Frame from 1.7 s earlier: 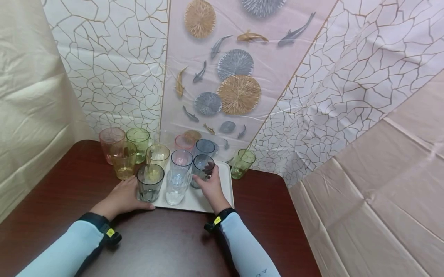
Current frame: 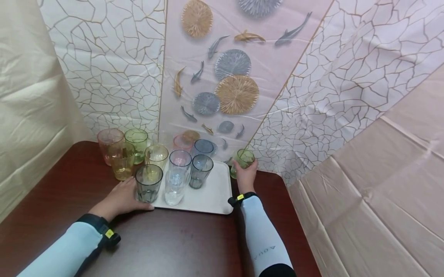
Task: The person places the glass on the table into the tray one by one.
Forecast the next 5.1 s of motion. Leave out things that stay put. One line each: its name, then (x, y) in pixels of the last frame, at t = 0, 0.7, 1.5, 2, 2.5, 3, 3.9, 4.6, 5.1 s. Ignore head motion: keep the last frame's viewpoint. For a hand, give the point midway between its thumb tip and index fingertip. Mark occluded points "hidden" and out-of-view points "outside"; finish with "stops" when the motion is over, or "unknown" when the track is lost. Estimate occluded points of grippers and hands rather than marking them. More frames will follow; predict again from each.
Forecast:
green glass: (243, 162) (231, 176) (203, 190) stops
amber glass: (122, 161) (122, 161) (122, 161) (122, 161) (122, 161) (122, 161) (123, 161) (113, 187) (168, 216)
right hand: (249, 158) (237, 170) (208, 184) (204, 184) (204, 184) (212, 192) (207, 219) (202, 219) (190, 216)

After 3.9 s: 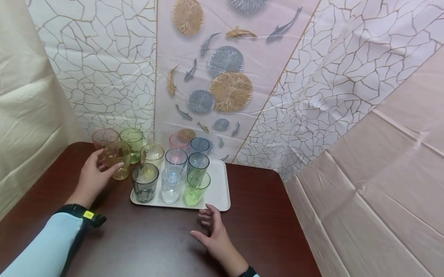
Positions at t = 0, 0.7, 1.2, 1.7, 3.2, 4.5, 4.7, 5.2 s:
amber glass: (118, 161) (108, 186) (163, 214) (178, 219) (220, 154) stops
left hand: (119, 156) (109, 183) (163, 212) (178, 216) (137, 205) (136, 201) (136, 201) (128, 191)
right hand: (203, 216) (198, 216) (186, 213) (184, 218) (224, 150) (233, 168) (228, 186) (220, 208)

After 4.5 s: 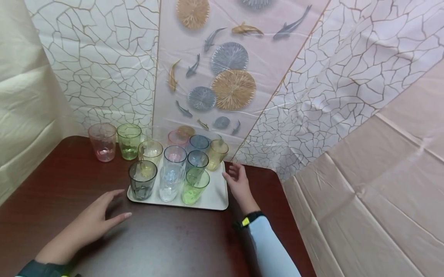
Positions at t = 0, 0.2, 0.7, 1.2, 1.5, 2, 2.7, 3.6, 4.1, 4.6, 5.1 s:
pink glass: (103, 142) (103, 142) (103, 142) (105, 142) (104, 142) (101, 164) (140, 207) (190, 219) (221, 204) (225, 170) (219, 169)
left hand: (133, 200) (133, 200) (126, 189) (105, 139) (105, 137) (101, 161) (139, 205) (183, 215) (153, 209) (150, 208) (147, 208)
right hand: (232, 167) (227, 186) (219, 208) (214, 211) (215, 211) (213, 212) (200, 216) (193, 216) (225, 198) (230, 165) (224, 164)

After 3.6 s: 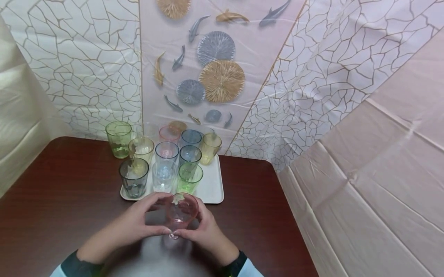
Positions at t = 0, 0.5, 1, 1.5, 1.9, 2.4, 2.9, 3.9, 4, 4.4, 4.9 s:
pink glass: (180, 215) (213, 198) (216, 164) (211, 163) stops
green glass: (119, 139) (119, 139) (119, 139) (119, 139) (119, 139) (119, 139) (119, 139) (119, 139) (120, 139) (117, 141) (87, 170)
left hand: (175, 211) (145, 206) (142, 206) (139, 206) (139, 207) (139, 206) (139, 207) (118, 132) (120, 131) (115, 133) (89, 164)
right hand: (186, 212) (219, 192) (222, 159) (217, 158) (215, 160) (222, 165) (214, 200) (210, 209) stops

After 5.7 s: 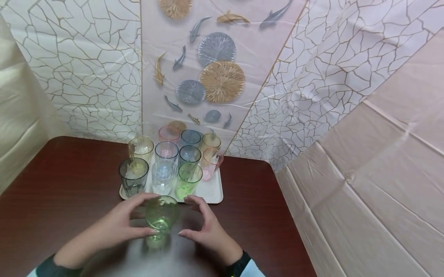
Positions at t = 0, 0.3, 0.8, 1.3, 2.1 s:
green glass: (161, 216) (176, 220) (181, 222) (213, 194) (211, 183)
left hand: (163, 213) (178, 218) (169, 215) (142, 214) (138, 215)
right hand: (189, 214) (182, 219) (187, 218) (219, 189) (218, 178)

